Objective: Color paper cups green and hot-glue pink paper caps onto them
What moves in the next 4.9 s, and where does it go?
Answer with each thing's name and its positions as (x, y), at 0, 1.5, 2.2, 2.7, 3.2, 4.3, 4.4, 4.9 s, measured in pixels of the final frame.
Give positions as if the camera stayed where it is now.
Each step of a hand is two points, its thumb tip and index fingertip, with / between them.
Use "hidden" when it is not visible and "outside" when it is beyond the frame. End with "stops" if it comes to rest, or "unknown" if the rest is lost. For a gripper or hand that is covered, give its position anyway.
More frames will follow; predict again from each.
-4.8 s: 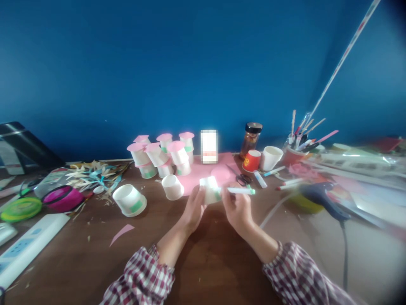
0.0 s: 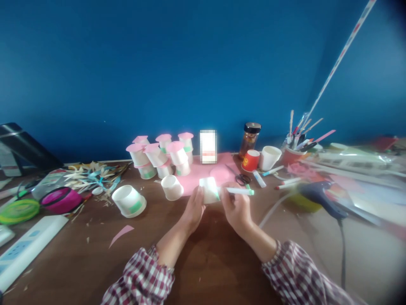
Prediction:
green marker with white barrel: (237, 191) (235, 190) (236, 189) (236, 190) (236, 190) (243, 186) (245, 185) (241, 189)
right hand: (224, 190)/(220, 190) (222, 190)/(219, 192) (224, 189)/(220, 189) (223, 190)/(220, 191) (223, 190)/(220, 191) (229, 184)/(227, 189) (231, 183)/(230, 186) (228, 187)/(226, 186)

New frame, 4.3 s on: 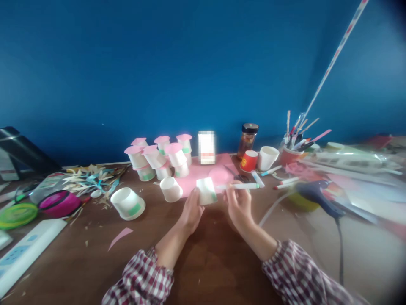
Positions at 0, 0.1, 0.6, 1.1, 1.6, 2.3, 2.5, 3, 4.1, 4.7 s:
white paper cup with green coloring: (206, 191) (204, 191) (201, 191) (206, 190) (203, 180) (202, 185) (200, 185) (200, 187) stops
green marker with white barrel: (242, 186) (243, 185) (239, 190) (237, 192) (230, 195) (222, 202) (226, 201) (231, 200) (227, 200) (227, 199)
left hand: (198, 188)/(206, 190) (197, 187)/(205, 189) (197, 185)/(205, 185) (191, 183)/(206, 181) (197, 187)/(205, 185) (205, 194)/(206, 197) (204, 194)/(204, 195) (206, 193)/(205, 194) (207, 197)/(204, 194) (205, 194)/(205, 194)
right hand: (228, 185)/(226, 190) (230, 184)/(228, 187) (227, 188)/(224, 187) (224, 188)/(220, 188) (222, 190)/(221, 185) (215, 199)/(212, 193) (220, 197)/(216, 189) (219, 202)/(216, 201) stops

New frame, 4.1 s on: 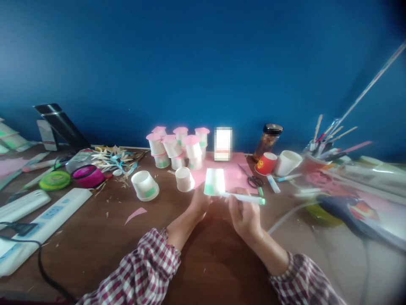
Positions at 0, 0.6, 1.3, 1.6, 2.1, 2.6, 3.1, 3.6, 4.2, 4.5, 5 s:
green marker with white barrel: (243, 197) (242, 197) (244, 195) (244, 194) (245, 194) (246, 193) (246, 193) (250, 194) stops
right hand: (232, 197)/(229, 197) (231, 197)/(227, 197) (234, 195)/(230, 198) (235, 194)/(231, 197) (236, 193)/(232, 197) (238, 192)/(233, 197) (237, 192)/(233, 196) (240, 191)/(235, 194) (241, 191)/(234, 195) (239, 192)/(234, 193) (241, 191)/(236, 191)

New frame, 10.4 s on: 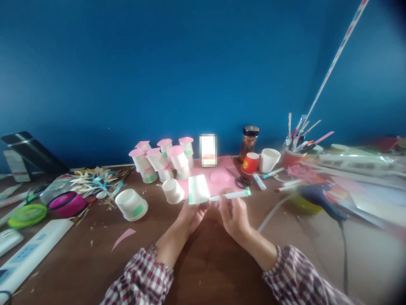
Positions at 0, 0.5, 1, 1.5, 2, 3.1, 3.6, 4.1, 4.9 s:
white paper cup with green coloring: (199, 189) (197, 188) (192, 205) (107, 232) (89, 196) (144, 189) (142, 185) (139, 180) (125, 198)
green marker with white barrel: (231, 195) (244, 190) (232, 196) (231, 197) stops
left hand: (208, 195)/(203, 194) (208, 197)/(203, 193) (198, 213)/(196, 208) (111, 252)/(111, 238) (100, 209)/(86, 206) (117, 190)/(116, 195) unknown
right hand: (221, 197)/(219, 202) (234, 188)/(230, 189) (226, 194)/(222, 186) (227, 196)/(221, 188) (225, 197)/(221, 186) (222, 198)/(218, 191) stops

